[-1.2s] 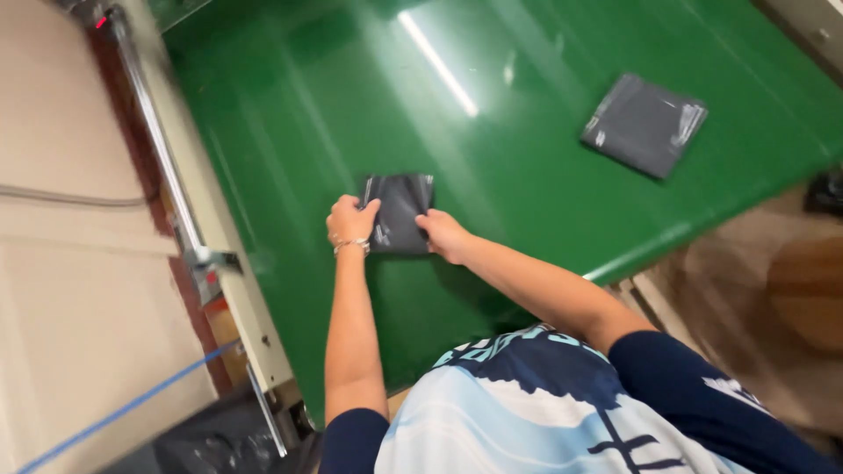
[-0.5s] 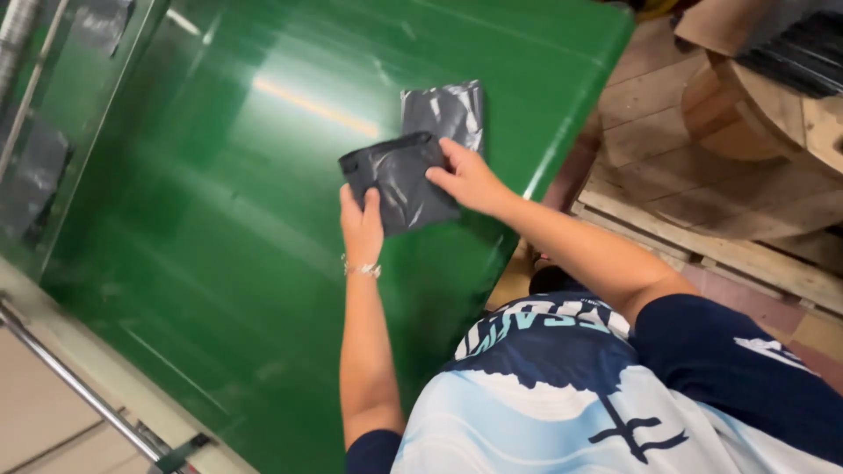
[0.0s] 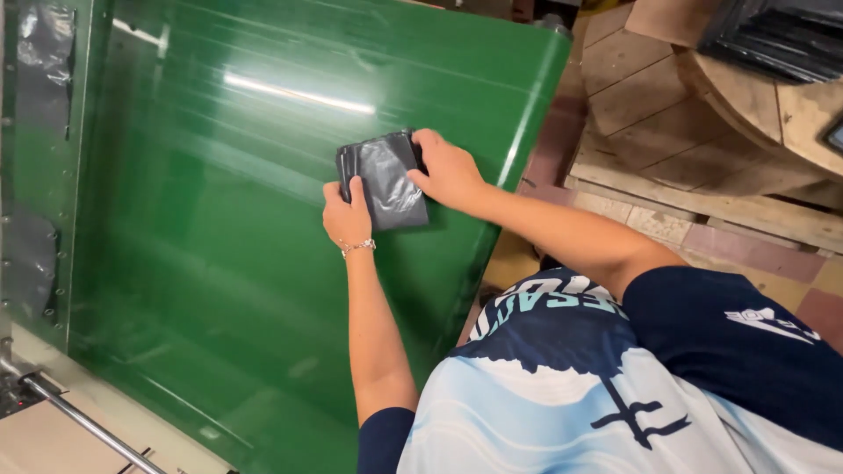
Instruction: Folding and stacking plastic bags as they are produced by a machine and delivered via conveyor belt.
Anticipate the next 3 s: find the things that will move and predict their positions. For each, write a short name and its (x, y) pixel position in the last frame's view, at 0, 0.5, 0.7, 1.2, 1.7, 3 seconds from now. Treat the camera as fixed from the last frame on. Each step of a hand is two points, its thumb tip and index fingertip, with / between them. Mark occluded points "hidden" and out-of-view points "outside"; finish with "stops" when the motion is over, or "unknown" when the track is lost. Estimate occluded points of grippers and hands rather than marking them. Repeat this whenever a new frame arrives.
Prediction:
folded black plastic bag: (385, 182) (383, 184) (383, 184) (539, 222) outside (490, 366)
left hand: (357, 178)/(346, 190) (362, 179)/(340, 188) (368, 175)/(344, 179) (515, 188)/(496, 176) (610, 180)/(619, 170) (335, 412)/(316, 314)
right hand: (408, 176)/(413, 147) (391, 239)/(374, 188) (387, 241)/(376, 189) (539, 189)/(531, 162) outside (374, 384)/(330, 286)

